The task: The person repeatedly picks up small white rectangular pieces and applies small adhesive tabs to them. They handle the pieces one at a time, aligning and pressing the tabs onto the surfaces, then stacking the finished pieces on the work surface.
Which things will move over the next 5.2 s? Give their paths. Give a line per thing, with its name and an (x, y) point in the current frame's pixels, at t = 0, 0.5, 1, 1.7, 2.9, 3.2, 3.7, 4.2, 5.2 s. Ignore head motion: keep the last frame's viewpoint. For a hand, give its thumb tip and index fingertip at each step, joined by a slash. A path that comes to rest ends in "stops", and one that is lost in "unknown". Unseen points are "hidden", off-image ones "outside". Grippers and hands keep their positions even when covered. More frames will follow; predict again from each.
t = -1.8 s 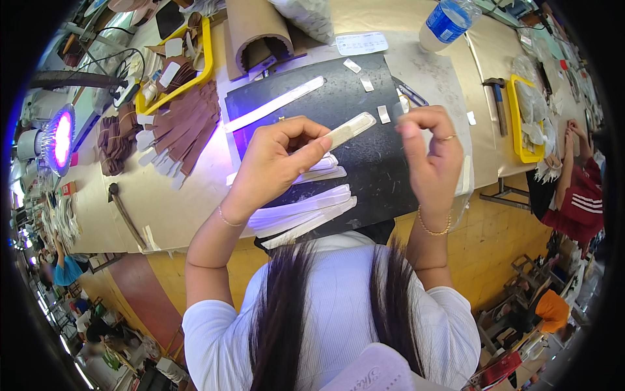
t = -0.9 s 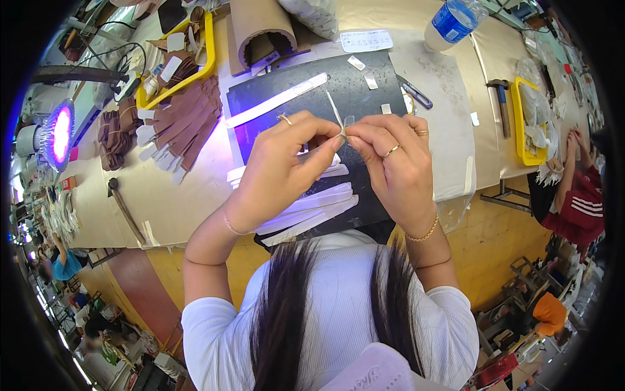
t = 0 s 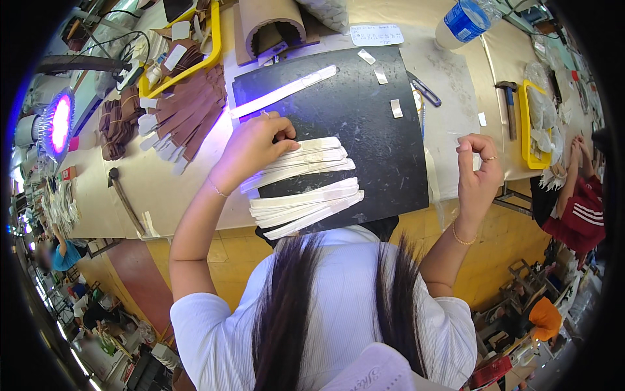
white metallic strip: (284, 92) (299, 92) (331, 91) (332, 107) (286, 146) (286, 146) hidden hidden hidden
left hand: (295, 146)/(290, 138) (299, 98)/(290, 88) (327, 98)/(327, 97) (330, 124)/(329, 114) (311, 197)/(314, 190) (317, 198)/(310, 186) (336, 79)/(336, 41) (341, 92)/(347, 52) (339, 80)/(360, 59)
right hand: (462, 142)/(463, 143) (435, 130)/(439, 131) (360, 89)/(367, 89) (349, 113)/(349, 109) (447, 198)/(451, 204) (449, 203)/(452, 203) (449, 209)/(452, 213) (476, 214)/(478, 220) (459, 109)/(459, 101)

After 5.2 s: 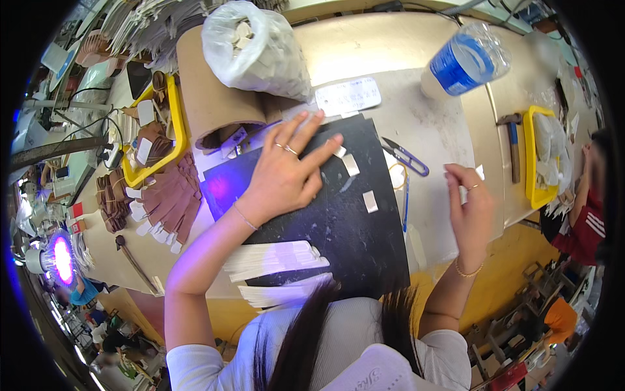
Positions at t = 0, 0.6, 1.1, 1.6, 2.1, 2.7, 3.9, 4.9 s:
bunch of small metallic tabs: hidden hidden hidden hidden hidden hidden (232, 2) (328, 210)
left hand: (308, 164)/(328, 136) (319, 179)/(331, 160) (308, 166)/(321, 152) (223, 77)/(206, 42) (240, 32)/(242, 20) (246, 28)/(248, 19) (223, 7)/(222, 10) (315, 188)/(328, 190)
right hand: (449, 179)/(450, 170) (351, 171)/(356, 162) (343, 148)/(346, 132) (349, 138)/(360, 118) (364, 154)/(366, 151) (406, 162)/(406, 158) (402, 159)/(402, 153) (335, 202)/(343, 197)

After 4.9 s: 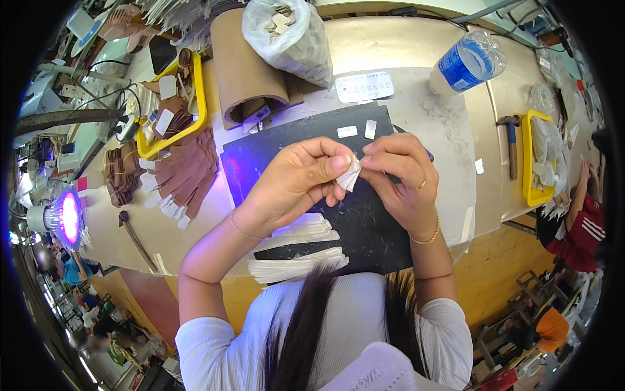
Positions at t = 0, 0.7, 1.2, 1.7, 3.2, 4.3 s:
bunch of small metallic tabs: (349, 174) (343, 166) (293, 86) hidden hidden hidden
small metallic tab: hidden (362, 177) (392, 160) (411, 171) (381, 137) (369, 156)
left hand: (340, 153)/(349, 158) (334, 151)/(342, 154) (281, 82)/(283, 67) (275, 7)/(269, 6) (297, 240)/(298, 215) (285, 244)/(287, 230)
right hand: (354, 170)/(364, 162) (364, 176)/(381, 177) (400, 157)/(386, 144) (413, 151)/(409, 145) (384, 134)/(390, 126) (321, 240)/(321, 235)

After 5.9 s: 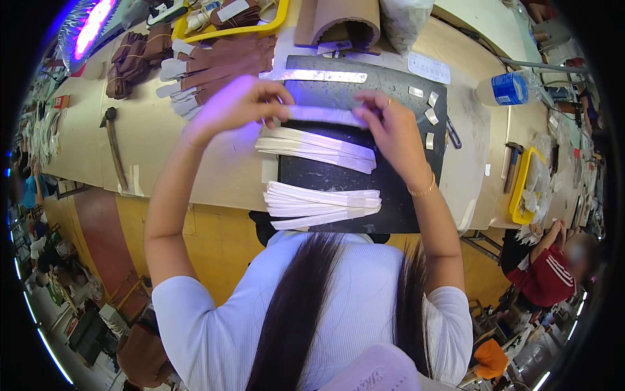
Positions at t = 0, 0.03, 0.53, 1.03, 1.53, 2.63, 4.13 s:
bundle of white metallic strips: (315, 149) (315, 149) (315, 149) (328, 146) (311, 136) (264, 82) (285, 114)
white metallic strip: (317, 114) (315, 106) (311, 82) stops
left hand: (287, 117)/(289, 112) (282, 107)/(284, 102) (298, 128)/(298, 108) (310, 158)/(327, 139) (318, 140)/(316, 141) (262, 88)/(263, 92) (279, 130)/(277, 129)
right hand: (357, 117)/(357, 104) (356, 107)/(357, 92) (353, 89)/(358, 72) (356, 178)/(355, 145) (359, 143)/(358, 127) (355, 98)/(357, 95) (348, 114)/(348, 109)

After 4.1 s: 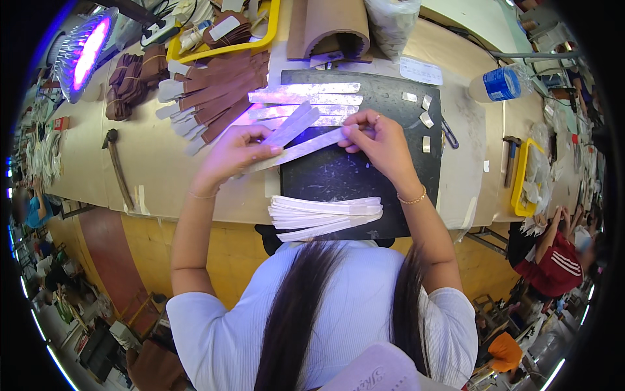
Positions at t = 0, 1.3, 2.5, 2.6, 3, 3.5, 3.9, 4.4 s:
bundle of white metallic strips: (324, 215) (324, 215) (324, 215) (324, 215) (338, 214) (338, 208) (333, 212) (336, 214)
white metallic strip: (300, 150) (306, 132) stops
white metallic strip: hidden (313, 155) (306, 144) stops
white metallic strip: hidden (288, 145) (305, 156) (304, 156) (310, 157) stops
left hand: (278, 149)/(275, 148) (284, 162)/(282, 158) (264, 158)/(260, 154) (261, 157)/(255, 151) (327, 220)/(332, 191) (342, 226)/(350, 197) (339, 225)/(348, 207) (338, 225)/(350, 205)
right hand: (344, 128)/(344, 123) (347, 147)/(349, 143) (340, 154)/(351, 149) (339, 154)/(352, 148) (372, 150)/(382, 147) (362, 216)/(365, 192) (362, 219)/(366, 200) (360, 224)/(362, 206)

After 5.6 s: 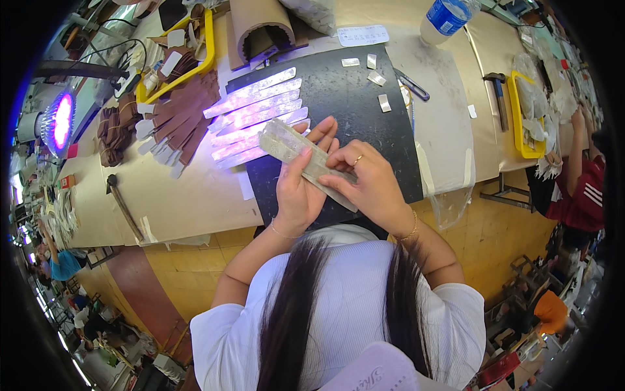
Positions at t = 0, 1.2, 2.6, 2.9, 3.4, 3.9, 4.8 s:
bundle of white metallic strips: (308, 161) (311, 175) (321, 182) (331, 201) (342, 187) (340, 184) (345, 195)
white metallic strip: hidden hidden (343, 175) (383, 161) (369, 156) (390, 148) (390, 148)
white metallic strip: hidden hidden hidden hidden hidden (354, 175) (374, 163)
left hand: (306, 149)/(304, 121) (295, 162)/(307, 154) (324, 172)/(329, 164) (325, 181)/(334, 182) (340, 169)/(349, 173) (337, 168)/(346, 163) (343, 177)/(354, 181)
right hand: (325, 180)/(334, 166) (334, 176)/(340, 163) (348, 175)/(355, 164) (384, 160)/(385, 158) (374, 152)/(383, 146) (355, 184)/(361, 173) (385, 158)/(391, 150)

